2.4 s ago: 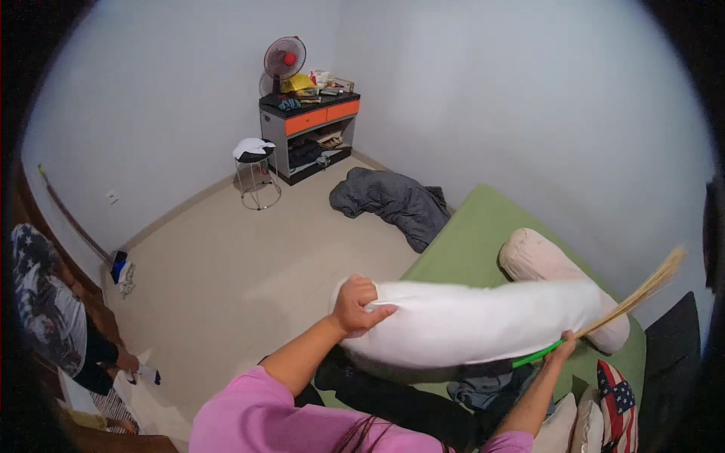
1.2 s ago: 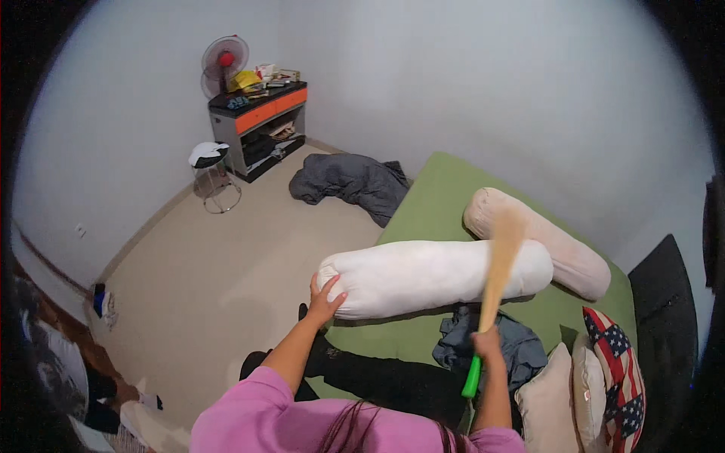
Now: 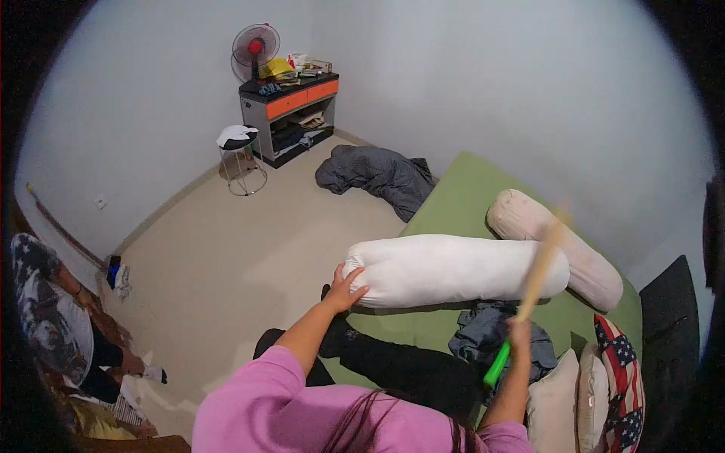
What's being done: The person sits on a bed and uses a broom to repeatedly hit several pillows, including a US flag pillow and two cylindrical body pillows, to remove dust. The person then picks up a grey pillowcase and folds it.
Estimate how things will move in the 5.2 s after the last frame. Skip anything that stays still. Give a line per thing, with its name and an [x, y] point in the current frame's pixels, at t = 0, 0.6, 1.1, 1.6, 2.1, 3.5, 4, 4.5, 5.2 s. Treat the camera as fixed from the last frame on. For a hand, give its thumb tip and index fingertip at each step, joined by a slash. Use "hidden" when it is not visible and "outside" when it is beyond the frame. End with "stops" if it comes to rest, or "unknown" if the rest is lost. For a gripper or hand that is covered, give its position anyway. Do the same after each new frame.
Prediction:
white bolster pillow: [453, 272] [451, 278] [458, 286] [458, 289] [462, 245] [538, 251] [580, 311] stops
pale pink bolster pillow: [561, 243] [561, 243] [561, 243] [561, 243] [561, 243] [561, 243] [561, 243] [568, 236] [474, 239]
stick broom with green handle: [528, 300] [520, 262] [395, 288] [399, 281] [560, 256] [544, 192] [580, 274] [583, 298] [572, 253]
left hand: [363, 291]/[357, 271] [365, 269]/[356, 268] [365, 287]/[362, 274] [368, 297]/[357, 274] [386, 217]/[375, 219] [396, 241]/[391, 232] [512, 295]/[510, 287] [499, 216]/[489, 210] [358, 292]/[344, 285]
right hand: [498, 324]/[506, 319] [503, 318]/[517, 304] [457, 352]/[464, 332] [452, 345]/[457, 326] [531, 290]/[549, 287] [570, 253]/[574, 244] [567, 303]/[577, 307] [563, 315]/[570, 321] [550, 277]/[557, 279]

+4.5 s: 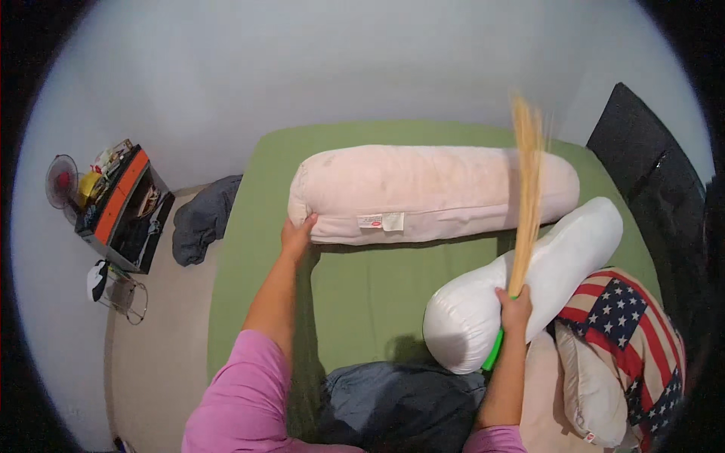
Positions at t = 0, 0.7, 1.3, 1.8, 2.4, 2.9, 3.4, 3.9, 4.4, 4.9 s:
pale pink bolster pillow: [431, 194] [220, 370] [206, 384] [217, 376] [217, 375] [237, 357] [242, 350] [230, 363] [219, 372] [236, 356]
stick broom with green handle: [524, 243] [467, 199] [366, 296] [255, 335] [338, 281] [206, 345] [205, 412] [195, 420] [321, 288] [185, 346]
left hand: [315, 211]/[305, 207] [216, 412]/[210, 402] [223, 405]/[230, 404] [218, 405]/[230, 409] [219, 406]/[230, 412] [220, 403]/[231, 410] [216, 405]/[226, 411] [191, 396]/[200, 394] [171, 353]/[170, 351] [145, 369]/[153, 365]
right hand: [501, 289]/[518, 287] [446, 259]/[463, 247] [366, 362]/[379, 348] [330, 405]/[337, 378] [367, 355]/[385, 327] [301, 410]/[279, 362] [274, 443]/[245, 407] outside/[251, 426] [324, 399]/[358, 342] [263, 422]/[252, 376]

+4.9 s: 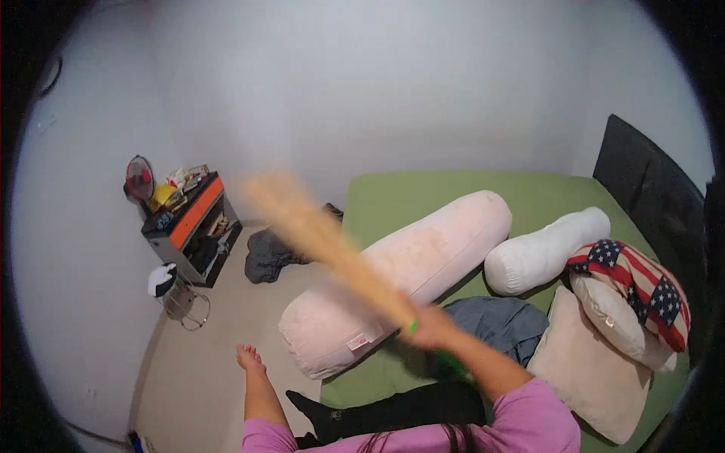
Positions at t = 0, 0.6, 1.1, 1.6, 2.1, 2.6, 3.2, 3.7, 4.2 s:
pale pink bolster pillow: [402, 274] [411, 278] [420, 309] [417, 308] [400, 265] [389, 283] [377, 298] [387, 297] [384, 298]
stick broom with green handle: [357, 274] [445, 267] [448, 192] [478, 206] [487, 199] [450, 275] [414, 292] [483, 208] [436, 203]
left hand: [238, 343]/[244, 343] [321, 305]/[309, 301] [376, 404]/[380, 400] [335, 389]/[324, 368] [332, 370]/[323, 355] [344, 373]/[328, 349] [349, 381]/[339, 363] [354, 386]/[348, 371] [352, 387]/[344, 372]
right hand: [409, 331]/[409, 290] [455, 344]/[459, 325] [459, 246]/[475, 240] [462, 249]/[463, 247] [478, 243]/[483, 234] [460, 311]/[466, 284] [438, 326]/[436, 297] [457, 262]/[470, 241] [444, 265]/[448, 230]

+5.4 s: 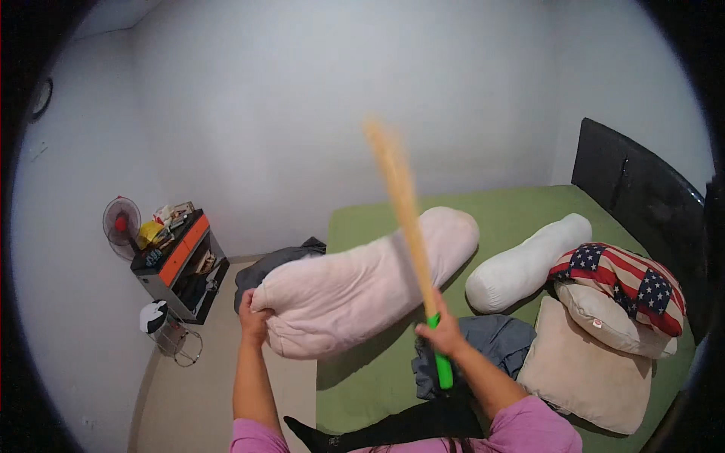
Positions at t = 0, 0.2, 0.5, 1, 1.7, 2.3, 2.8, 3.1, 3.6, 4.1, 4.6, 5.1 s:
pale pink bolster pillow: [365, 289] [370, 302] [382, 319] [393, 332] [379, 323] [379, 326] [380, 321] [365, 321] [357, 307] [377, 307] [357, 324] [357, 324]
stick broom with green handle: [416, 251] [483, 209] [447, 289] [459, 263] [484, 213] [400, 266] [442, 260] [451, 231] [440, 285] stops
grey pillowcase: [481, 345] [481, 345] [481, 345] [481, 345] [481, 345] [481, 345] [481, 345] [481, 345] [481, 345] [468, 357] [458, 344] [276, 419]
left hand: [268, 313]/[262, 301] [271, 368]/[266, 360] [290, 390]/[285, 384] [303, 412]/[305, 408] [290, 372]/[278, 356] [298, 394]/[287, 387] [309, 362]/[290, 351] [322, 372]/[300, 361] [340, 378]/[316, 352] [323, 380]/[302, 360] [320, 404]/[317, 391] [298, 415]/[264, 379]
right hand: [419, 331]/[437, 291] [457, 289]/[482, 256] [444, 328]/[452, 310] [458, 308]/[463, 283] [479, 270]/[497, 238] [425, 320]/[433, 290] [443, 316]/[451, 308] [438, 273]/[440, 258] [433, 313]/[442, 304] [466, 352]/[472, 343] [504, 298]/[504, 298] [261, 382]/[264, 380]

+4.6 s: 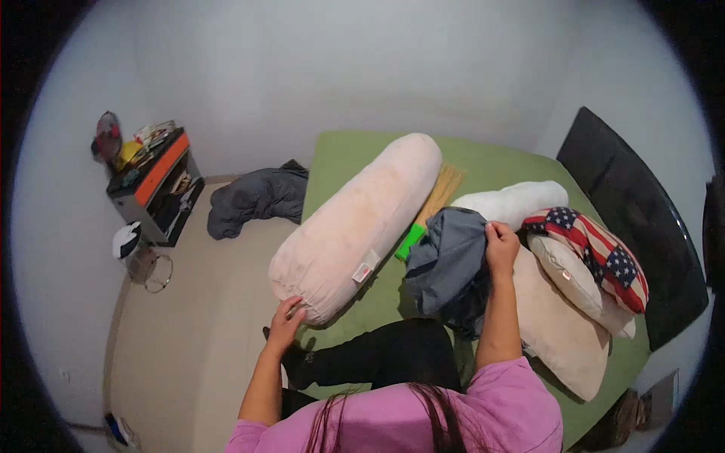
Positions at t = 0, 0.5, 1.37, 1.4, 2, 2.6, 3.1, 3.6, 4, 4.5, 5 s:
grey pillowcase: [447, 260] [272, 314] [190, 328] [197, 336] [254, 348] [270, 340] [268, 341] [179, 261] [179, 266] [247, 323] [270, 353]
left hand: [306, 312]/[303, 298] [296, 309]/[263, 270] [149, 344]/[155, 340] [159, 342]/[164, 342] [218, 327]/[217, 321] [221, 331]/[221, 320] [207, 332]/[205, 323] [86, 245]/[87, 226] [96, 260]/[99, 243] [180, 324]/[191, 320] [232, 324]/[236, 316]
right hand: [494, 224]/[494, 226] [277, 256]/[276, 256] [257, 314]/[258, 298] [261, 321]/[262, 307] [274, 329]/[271, 324] [286, 328]/[275, 317] [297, 309]/[287, 298] [248, 203]/[233, 162] [252, 205]/[240, 187] [302, 283]/[293, 274] [272, 344]/[262, 327]

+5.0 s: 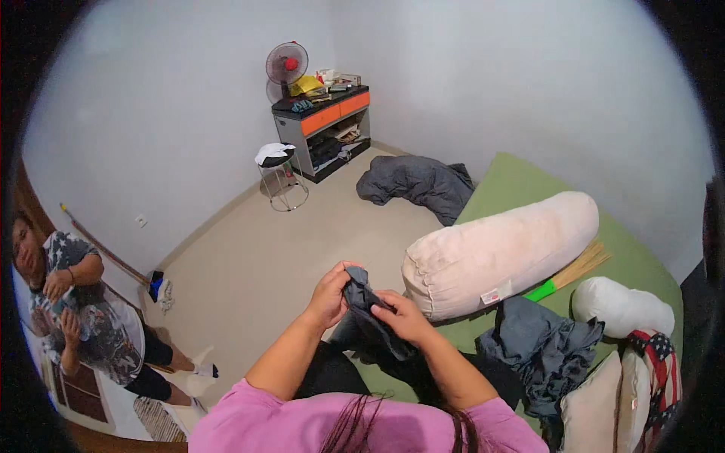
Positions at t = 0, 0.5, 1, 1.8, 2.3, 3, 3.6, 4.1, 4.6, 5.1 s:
grey pillowcase: [369, 317] [392, 337] [370, 311] [419, 300] [390, 298] [396, 323] [400, 304] [370, 305] [371, 289] [397, 298]
left hand: [350, 272]/[359, 268] [380, 325]/[385, 314] [347, 263]/[365, 265] [385, 304]/[388, 303] [357, 267]/[363, 272] [388, 311]/[384, 271] [382, 311]/[387, 293] [352, 273]/[362, 268] [343, 262]/[358, 252] [342, 309]/[356, 281]
right hand: [374, 311]/[374, 292] [410, 286]/[401, 278] [385, 311]/[383, 295] [455, 263]/[435, 262] [422, 283]/[436, 257] [419, 283]/[404, 287] [440, 271]/[417, 273] [386, 314]/[392, 295] [389, 309]/[396, 302] [462, 265]/[454, 266]

